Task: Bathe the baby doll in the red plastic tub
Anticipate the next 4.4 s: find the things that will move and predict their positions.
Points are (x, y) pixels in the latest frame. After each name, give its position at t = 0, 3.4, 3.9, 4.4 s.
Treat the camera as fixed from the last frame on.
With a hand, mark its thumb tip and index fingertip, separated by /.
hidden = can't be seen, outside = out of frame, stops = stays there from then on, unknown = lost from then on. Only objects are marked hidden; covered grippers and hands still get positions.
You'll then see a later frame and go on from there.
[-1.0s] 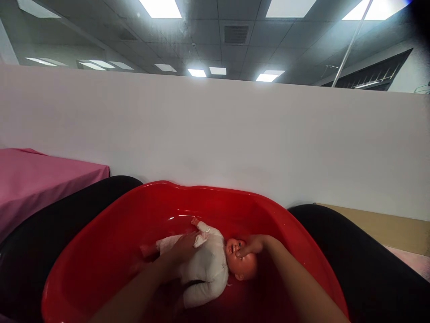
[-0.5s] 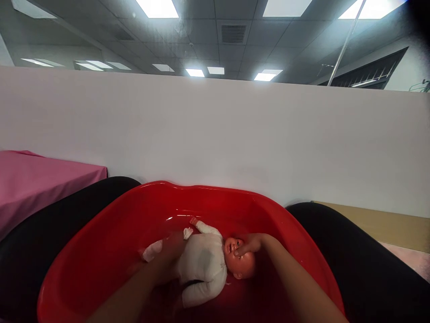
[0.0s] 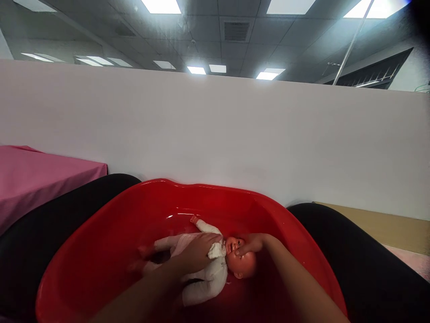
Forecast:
white washcloth: (215, 249) (215, 266) (215, 263) (208, 244)
left hand: (216, 253)/(221, 236) (217, 277)/(230, 280) (216, 271)/(227, 270) (209, 250)/(214, 241)

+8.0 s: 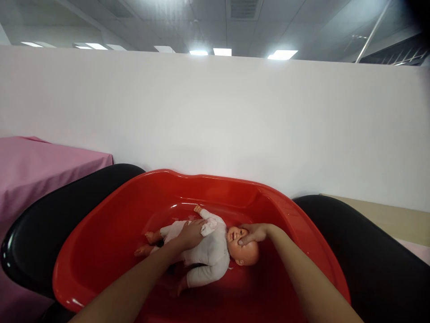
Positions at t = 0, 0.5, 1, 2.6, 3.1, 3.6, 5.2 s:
white washcloth: hidden (217, 242) (219, 248) hidden hidden (217, 247) (206, 228)

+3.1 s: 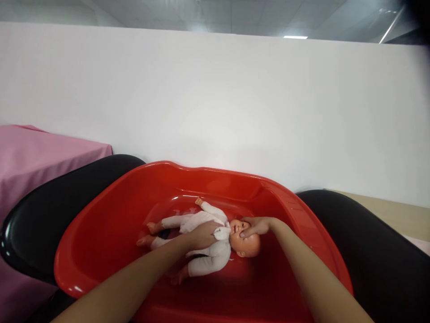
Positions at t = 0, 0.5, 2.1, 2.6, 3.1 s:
white washcloth: hidden (218, 239) (207, 220) (210, 222) (213, 224)

